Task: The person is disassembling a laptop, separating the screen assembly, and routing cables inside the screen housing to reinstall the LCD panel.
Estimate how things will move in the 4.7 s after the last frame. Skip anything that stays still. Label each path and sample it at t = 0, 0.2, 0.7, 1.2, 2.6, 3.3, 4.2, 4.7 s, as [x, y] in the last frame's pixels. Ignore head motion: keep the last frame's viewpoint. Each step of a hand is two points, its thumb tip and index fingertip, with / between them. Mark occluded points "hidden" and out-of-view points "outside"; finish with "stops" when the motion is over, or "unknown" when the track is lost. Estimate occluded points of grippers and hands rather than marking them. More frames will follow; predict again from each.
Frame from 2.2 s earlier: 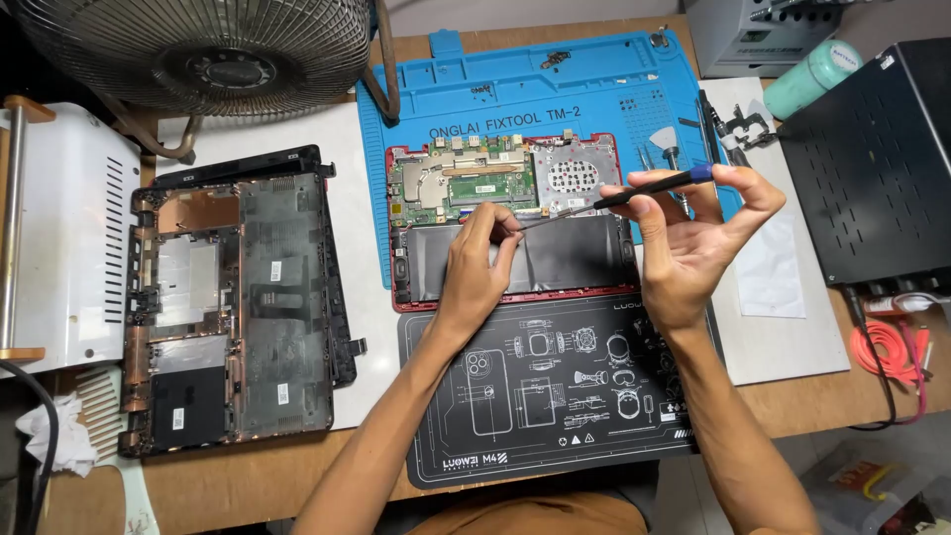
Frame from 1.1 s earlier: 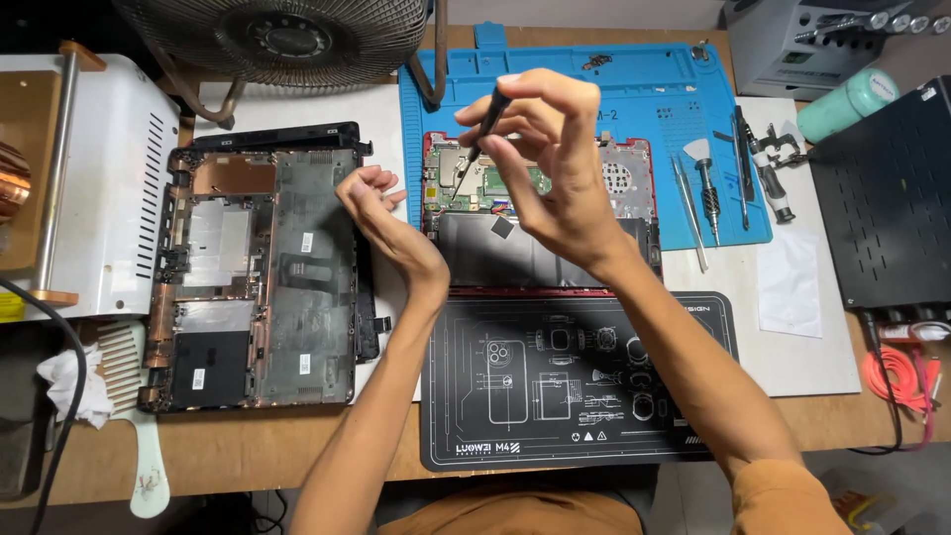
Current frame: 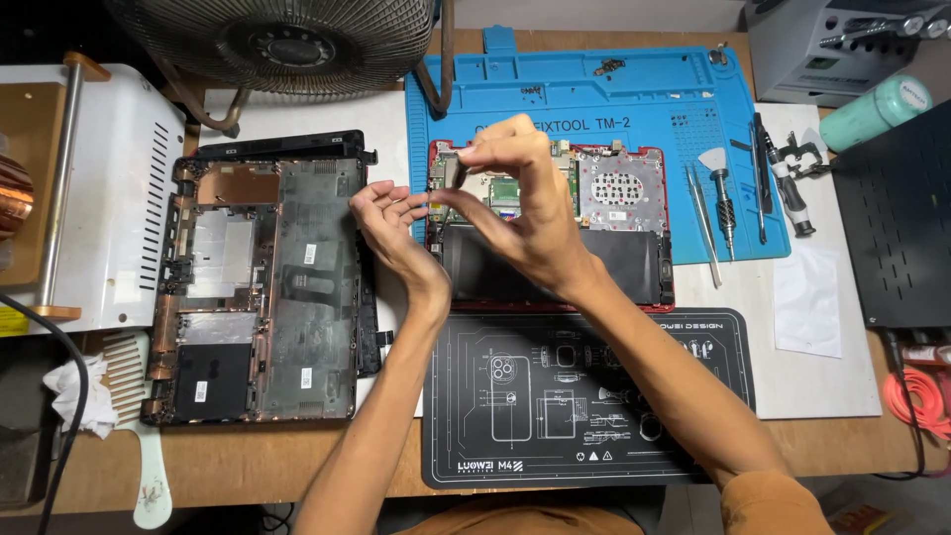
precision screwdriver with black and blue handle: [456, 181] [457, 181] [449, 184] [447, 183] [532, 229] [640, 154] [690, 215] [664, 215]
red laptop base with motherboard and battery: [550, 227] [550, 227] [550, 227] [550, 227] [550, 227] [550, 229] [546, 247] [512, 334]
left hand: [357, 201]/[388, 190] [359, 200]/[390, 189] [365, 200]/[397, 191] [366, 198]/[398, 189] [388, 192]/[418, 189] [455, 196]/[449, 185] [429, 202]/[394, 175] [422, 354]/[400, 327]
right hand: [445, 190]/[470, 151] [452, 186]/[471, 150] [452, 182]/[458, 151] [450, 186]/[453, 156] [547, 244]/[533, 230] [630, 181]/[631, 178] [659, 216]/[664, 214] [632, 210]/[625, 229]

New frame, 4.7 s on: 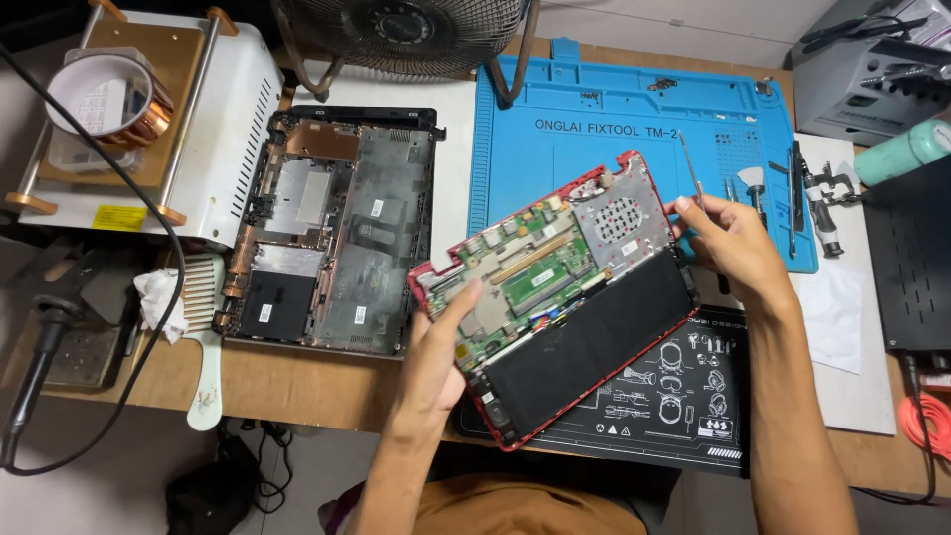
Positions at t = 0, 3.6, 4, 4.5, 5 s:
precision screwdriver with black and blue handle: [704, 208] [655, 214] [710, 235] [702, 221] [694, 220]
red laptop base with motherboard and battery: [553, 297] [278, 319] [334, 249] [334, 219] [339, 206]
laptop bottom cover with copper and foil lining: [330, 235] [557, 258] [603, 257] [598, 249] [595, 248]
LCD panel with black bezel: [363, 114] [563, 119] [631, 130] [619, 121] [616, 122]
red laptop screen lid with foil lining: hidden [468, 126] [558, 115] [550, 108] [548, 107]
left hand: [481, 288]/[452, 279] [174, 397]/[328, 438] [244, 308]/[255, 288] [260, 268]/[267, 260] [268, 280]/[255, 277]
right hand: [676, 200]/[667, 219] [614, 254]/[619, 217] [665, 253]/[669, 224] [660, 239]/[670, 213] [661, 233]/[695, 218]

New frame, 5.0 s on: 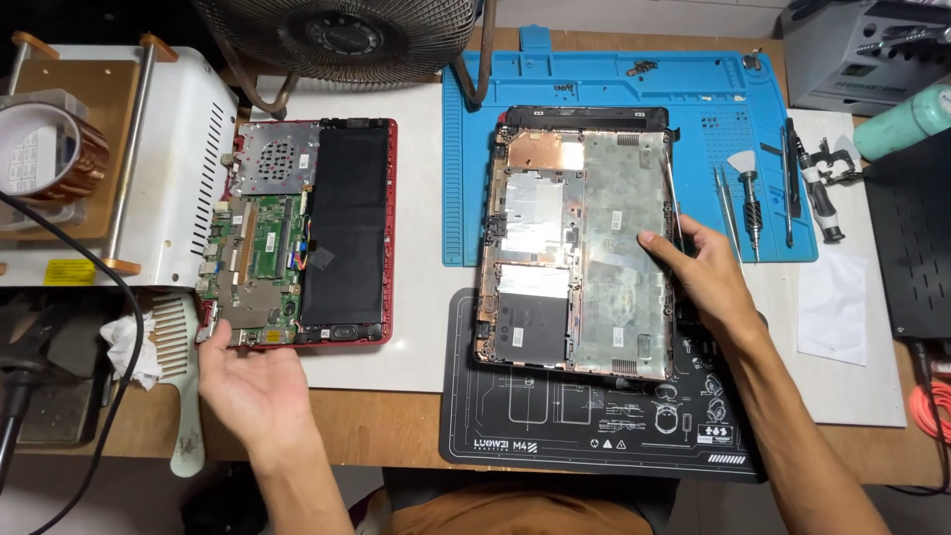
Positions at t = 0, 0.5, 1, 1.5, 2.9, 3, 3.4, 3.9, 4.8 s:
precision screwdriver with black and blue handle: [678, 217] [696, 229] [697, 217] [690, 196] [657, 186] [703, 201] [692, 228] [694, 200] [410, 216]
red laptop base with motherboard and battery: [302, 233] [309, 237] [393, 131] stops
laptop bottom cover with copper and foil lining: [576, 253] [580, 258] [582, 257] [559, 254] [413, 242] stops
LCD panel with black bezel: [587, 117] [584, 124] [583, 227] [583, 227] [583, 227] [583, 227] [587, 224] [594, 218] [310, 249]
red laptop screen lid with foil lining: [501, 120] [489, 234] [498, 238] stops
left hand: [228, 325]/[215, 321] [242, 373]/[215, 345] [477, 334]/[453, 296] [467, 336]/[471, 281] [387, 301]/[388, 277] [476, 296]/[479, 278] [548, 295]/[542, 270] [514, 271]/[491, 238] [222, 292]/[203, 264]
right hand: [642, 235]/[680, 212] [660, 236]/[670, 228] [673, 222]/[680, 213] [662, 205]/[663, 188] [627, 205]/[634, 180] [661, 212]/[678, 194] [647, 239]/[672, 230] [646, 232]/[655, 218] [377, 261]/[400, 218]

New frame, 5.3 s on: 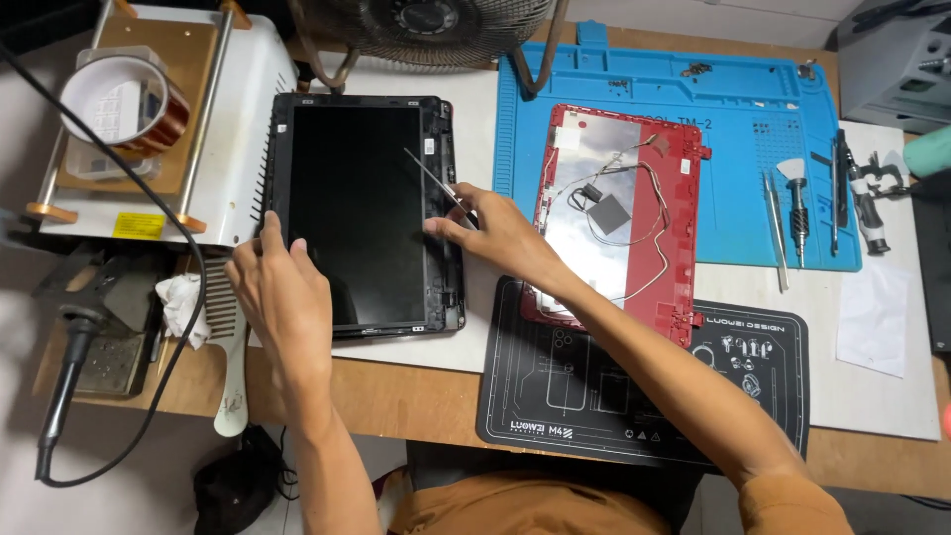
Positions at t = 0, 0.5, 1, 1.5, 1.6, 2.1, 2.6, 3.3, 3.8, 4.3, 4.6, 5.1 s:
precision screwdriver with black and blue handle: [458, 204] [764, 176] [845, 253] [815, 263] [792, 253] [779, 240] [750, 272] stops
red laptop screen lid with foil lining: [618, 223] [618, 223] [685, 217] [660, 218] [660, 220] [655, 217] [634, 217] [631, 207] [635, 208] [640, 192] [632, 195] [622, 195]
left hand: [296, 245]/[271, 219] [546, 202]/[546, 175] [592, 198]/[567, 150] [574, 189]/[545, 142] [575, 189]/[546, 142] [575, 187]/[545, 142] [556, 144]/[539, 121] [510, 145]/[519, 126] [520, 148]/[533, 130] [555, 144]/[566, 131] [554, 141]/[565, 130] [546, 141]/[558, 129]
right hand: [425, 225]/[442, 199] [774, 180]/[753, 171] [850, 264]/[855, 255] [820, 272]/[822, 261] [798, 265]/[798, 252] [777, 246]/[780, 229] [816, 186]/[813, 171] [692, 129]/[697, 121] [706, 114]/[705, 101] [717, 119]/[733, 101] [605, 170]/[606, 154] [648, 196]/[663, 170]

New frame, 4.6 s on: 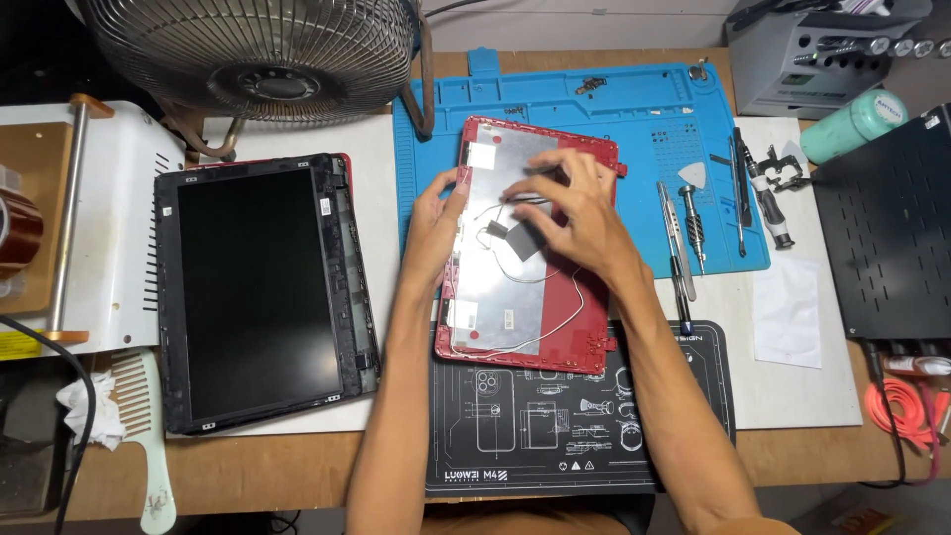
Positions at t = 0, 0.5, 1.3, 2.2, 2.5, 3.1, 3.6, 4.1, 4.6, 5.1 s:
left hand: [462, 182]/[474, 168] [457, 181]/[469, 166] [459, 180]/[474, 161] [469, 205]/[483, 179] [470, 237]/[486, 177] [473, 232]/[486, 175] [475, 223]/[487, 177] [478, 215]/[483, 181] [481, 211]/[487, 185] [480, 211]/[488, 189]
right hand: [512, 209]/[513, 192] [564, 224]/[575, 197] [519, 204]/[523, 195] [498, 216]/[505, 204] [497, 213]/[505, 210] [491, 211]/[496, 208] [491, 215]/[499, 208] [493, 201]/[500, 194] [487, 201]/[498, 196] [486, 205]/[499, 195]

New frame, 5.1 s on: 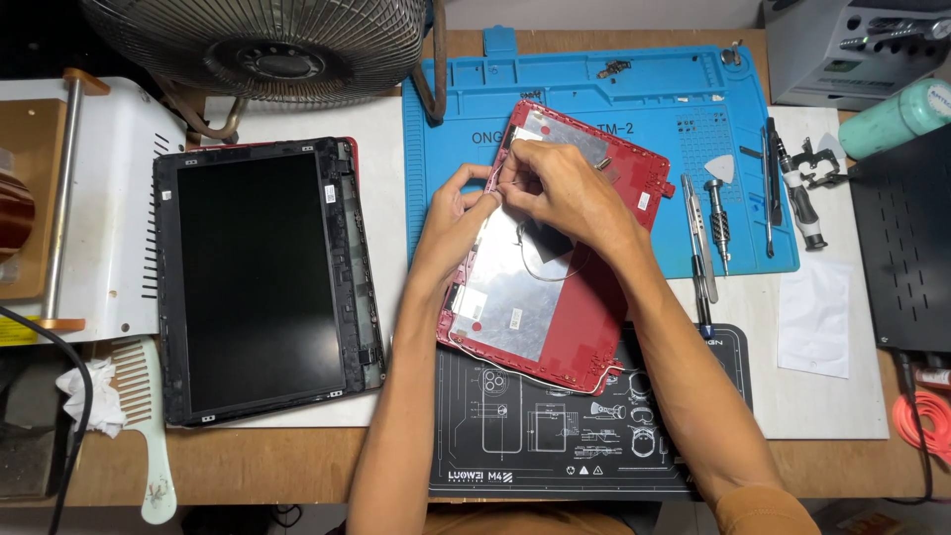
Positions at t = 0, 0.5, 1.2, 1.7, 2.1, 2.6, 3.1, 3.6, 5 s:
thin display cable with black tab: [544, 238] [541, 239] [543, 239] [544, 240] [543, 244] [546, 243] [560, 226] [563, 232] [551, 251]
right hand: [500, 198]/[515, 188] [499, 197]/[512, 190] [508, 192]/[513, 184] [507, 198]/[517, 190] [499, 205]/[509, 200] [504, 192]/[514, 181] [604, 131]/[607, 124] [561, 192]/[567, 154] [505, 187]/[512, 188]

